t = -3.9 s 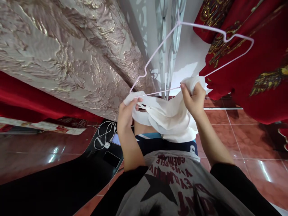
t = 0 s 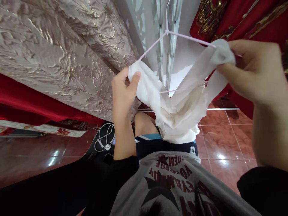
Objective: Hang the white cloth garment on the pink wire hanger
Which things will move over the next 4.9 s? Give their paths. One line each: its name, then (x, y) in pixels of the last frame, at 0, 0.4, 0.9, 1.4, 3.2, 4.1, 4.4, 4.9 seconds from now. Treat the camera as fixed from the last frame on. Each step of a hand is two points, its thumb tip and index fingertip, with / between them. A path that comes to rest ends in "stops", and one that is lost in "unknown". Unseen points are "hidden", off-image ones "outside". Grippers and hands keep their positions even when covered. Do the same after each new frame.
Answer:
white cloth garment: (179, 113) (173, 114) (174, 110) (175, 117) (179, 110) (187, 111) (174, 114) (165, 115)
right hand: (215, 63)/(213, 66) (193, 81)/(197, 54) (187, 80)/(186, 79) (162, 91)/(159, 91) (184, 86)/(201, 69) (275, 67)/(271, 61) (183, 85)/(178, 84) (181, 89)/(178, 87)

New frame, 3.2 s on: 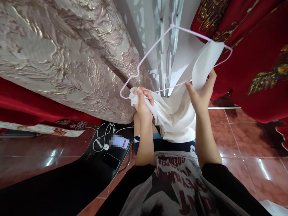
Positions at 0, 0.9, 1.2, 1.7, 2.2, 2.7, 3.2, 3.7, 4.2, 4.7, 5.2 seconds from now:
white cloth garment: (179, 109) (188, 111) (175, 114) (166, 114) (170, 113) (163, 114) (170, 114) (180, 111) (172, 109) (172, 108) (174, 114)
pink wire hanger: (176, 60) (176, 60) (180, 59) (181, 60) (189, 60) (181, 62) (185, 58) (178, 55) (173, 58) (175, 56) (177, 58)
left hand: (138, 86)/(143, 91) (137, 87)/(142, 91) (148, 87)/(149, 92) (125, 93)/(123, 93) (152, 78)/(145, 82) (135, 84)/(137, 93) (145, 72)/(136, 89) (139, 76)/(133, 88) (131, 70)/(131, 74) unknown
right hand: (185, 85)/(203, 67) (279, 65)/(276, 58) (184, 83)/(179, 83) (181, 88)/(178, 86) (187, 90)/(182, 87) (181, 91)/(177, 89) (190, 86)/(184, 84) (244, 54)/(237, 47) (200, 69)/(217, 69) (208, 57)/(213, 49) (166, 88)/(163, 86)

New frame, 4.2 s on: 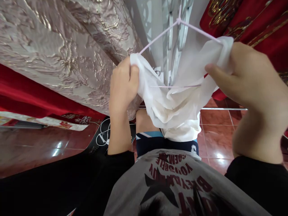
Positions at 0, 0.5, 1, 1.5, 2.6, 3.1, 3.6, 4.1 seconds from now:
white cloth garment: (176, 108) (176, 107) (178, 113) (174, 112) (182, 106) (182, 108) (187, 108) (175, 114)
right hand: (208, 68)/(226, 68) (217, 55)/(224, 46) (171, 87)/(167, 85) (170, 89)/(169, 91) (211, 76)/(233, 60) (208, 69)/(205, 79) (272, 67)/(254, 69) (181, 85)/(184, 95)

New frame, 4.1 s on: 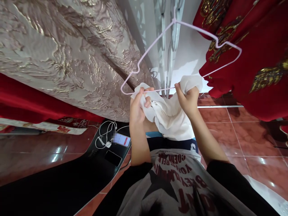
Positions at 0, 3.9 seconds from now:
pink wire hanger: (178, 57) (169, 57)
right hand: (176, 84)/(180, 94) (166, 91)/(164, 90)

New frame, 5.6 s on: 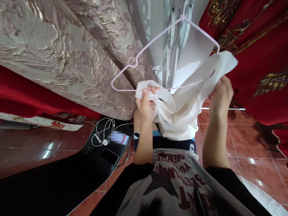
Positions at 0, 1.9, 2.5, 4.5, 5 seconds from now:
white cloth garment: (182, 107) (188, 112) (181, 111) (192, 112) (194, 110)
pink wire hanger: (176, 57) (185, 58) (184, 56) (194, 55) (188, 56)
left hand: (144, 87)/(149, 91) (152, 89)/(154, 93) (152, 87)/(155, 92) (145, 67)/(132, 78) (144, 68)/(131, 77)
right hand: (216, 82)/(214, 75) (244, 73)/(235, 74) (197, 80)/(194, 84) (273, 51)/(282, 41) (276, 36)/(263, 35)

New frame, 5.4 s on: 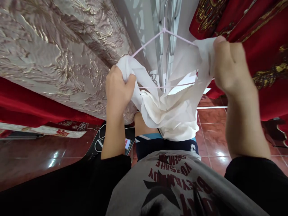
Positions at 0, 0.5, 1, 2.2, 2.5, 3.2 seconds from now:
white cloth garment: (173, 111) (177, 109) (166, 116) (176, 117) (180, 108) (179, 108)
right hand: (213, 40)/(215, 62) (178, 80)/(174, 72) (162, 94)/(161, 93) (168, 96)/(165, 95) (203, 80)/(218, 64) (197, 77)/(198, 80)

